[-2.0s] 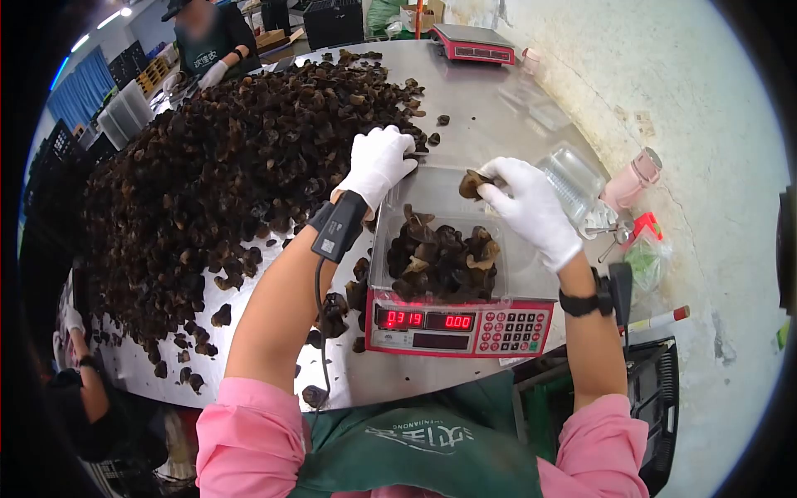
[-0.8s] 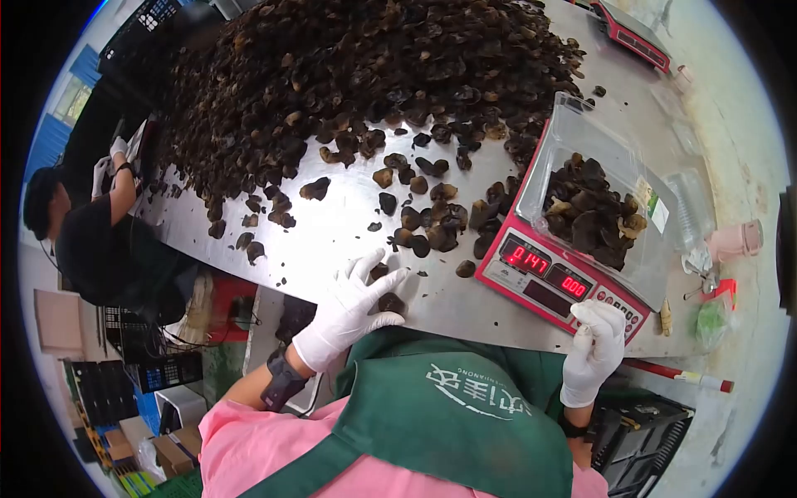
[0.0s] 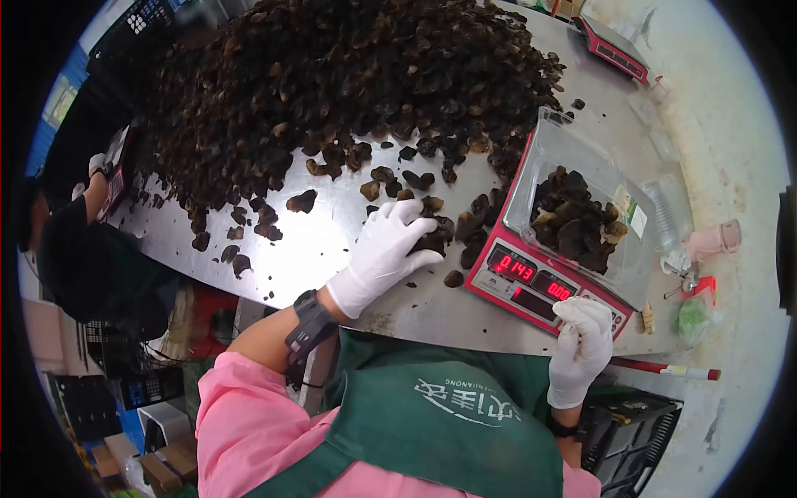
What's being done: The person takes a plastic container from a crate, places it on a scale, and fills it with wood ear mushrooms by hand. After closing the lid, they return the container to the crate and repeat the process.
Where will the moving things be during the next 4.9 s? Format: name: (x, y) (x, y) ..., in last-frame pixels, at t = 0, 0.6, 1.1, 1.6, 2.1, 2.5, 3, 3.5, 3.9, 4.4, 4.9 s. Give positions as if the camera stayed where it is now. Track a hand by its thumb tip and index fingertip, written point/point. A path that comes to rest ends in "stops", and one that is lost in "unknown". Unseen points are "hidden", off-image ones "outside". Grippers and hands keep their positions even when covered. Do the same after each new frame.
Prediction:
clear plastic clamshell container: (577, 219) (577, 219) (577, 219) (577, 219) (577, 219) (572, 210) (581, 219) (582, 231) (588, 249) (586, 251) (590, 232)
handful of wood ear mushrooms: (432, 234) (439, 211) (587, 209) (573, 227) (573, 227) hidden hidden hidden hidden hidden hidden
left hand: (437, 254)/(433, 223) (464, 215)/(467, 202) (611, 207)/(620, 182) (476, 137)/(471, 133) (467, 191)/(470, 185) (535, 235)/(521, 208) (530, 234)/(526, 220) (532, 260)/(529, 243) (539, 278)/(534, 263) (539, 280)/(535, 263) (546, 249)/(536, 198)
right hand: (567, 322)/(561, 309) (582, 325)/(582, 317) (611, 345)/(613, 335) (620, 338)/(622, 326) (651, 285)/(651, 266) (642, 159)/(615, 158) (627, 273)/(630, 254) (622, 289)/(621, 283) (627, 307)/(629, 301) (624, 310)/(626, 303) (610, 293)/(630, 257)

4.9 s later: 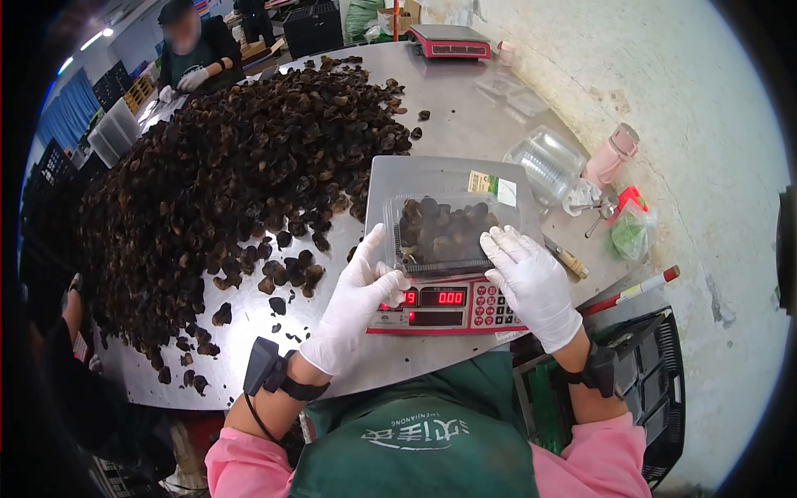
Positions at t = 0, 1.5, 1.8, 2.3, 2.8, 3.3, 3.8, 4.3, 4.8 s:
brown wood ear mushroom piece: hidden hidden hidden hidden (431, 181) (416, 199) (450, 226) (232, 428) hidden
left hand: (399, 273)/(380, 232) (401, 258)/(377, 210) (399, 239)/(364, 194) (435, 195)/(440, 180) (428, 180)/(426, 176) (403, 194)/(409, 182) (441, 230)/(446, 208) (233, 428)/(227, 417) (255, 306)/(248, 280)
right hand: (489, 276)/(489, 235) (480, 223)/(476, 218) (496, 200)/(490, 185) (504, 207)/(502, 178) (490, 234)/(488, 226) (484, 204)/(492, 201) (472, 227)/(474, 223) (408, 334)/(402, 332) (398, 373)/(389, 372)

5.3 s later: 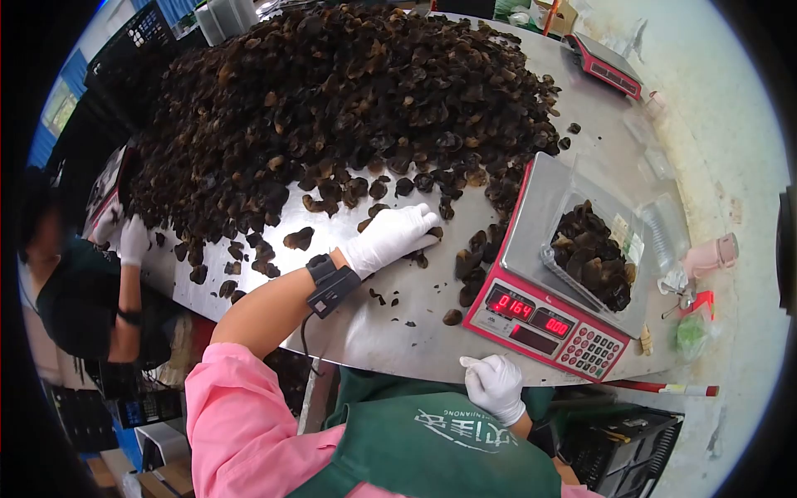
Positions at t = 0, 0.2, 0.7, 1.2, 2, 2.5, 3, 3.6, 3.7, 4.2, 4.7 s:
small bunch of wood ear mushrooms: (430, 233) (432, 181) (520, 191) (624, 240) hidden hidden hidden hidden hidden hidden hidden
dark wood ear mushroom piece: hidden hidden hidden hidden hidden hidden hidden hidden (618, 247) (644, 224) (477, 209)
left hand: (432, 241)/(431, 224) (437, 188)/(436, 173) (523, 202)/(532, 183) (619, 254)/(637, 225) (597, 258)/(614, 225) (559, 226)/(573, 199) (467, 274)/(472, 256) (551, 283)/(566, 265) (555, 283)/(569, 264) (420, 274)/(425, 253) (454, 232)/(454, 205)
right hand: (470, 369)/(465, 362) (471, 368)/(466, 363) (469, 372)/(469, 367) (543, 395)/(546, 389) (618, 208)/(617, 202) (662, 253)/(661, 240) (649, 243)/(650, 220) (625, 242)/(622, 228) (616, 247)/(609, 223) (654, 235)/(652, 215) (499, 212)/(487, 194)

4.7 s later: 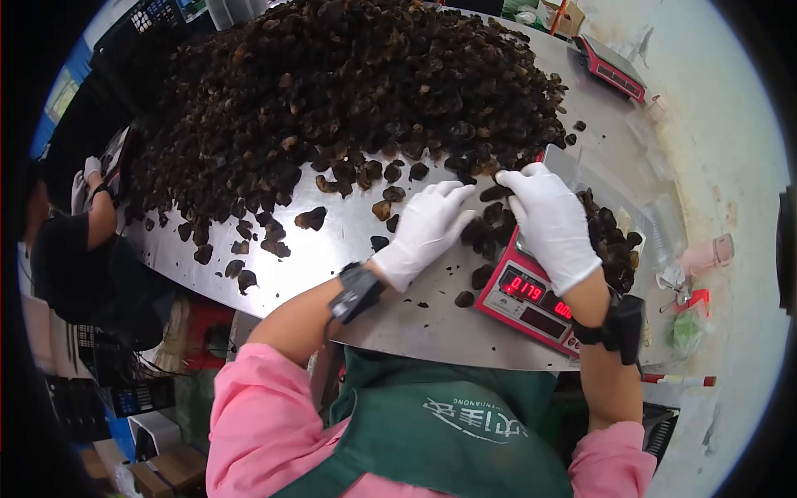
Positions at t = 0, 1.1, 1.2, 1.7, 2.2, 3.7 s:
left hand: (469, 215)/(470, 189) (390, 303)/(379, 236) (406, 296)/(391, 226) (443, 316)/(461, 256) (425, 272)/(411, 266) (335, 174)/(340, 172)
right hand: (516, 196)/(506, 178) (433, 274)/(443, 229) (424, 273)/(432, 230) (451, 315)/(447, 284) (453, 316)/(439, 295) (442, 314)/(426, 303)

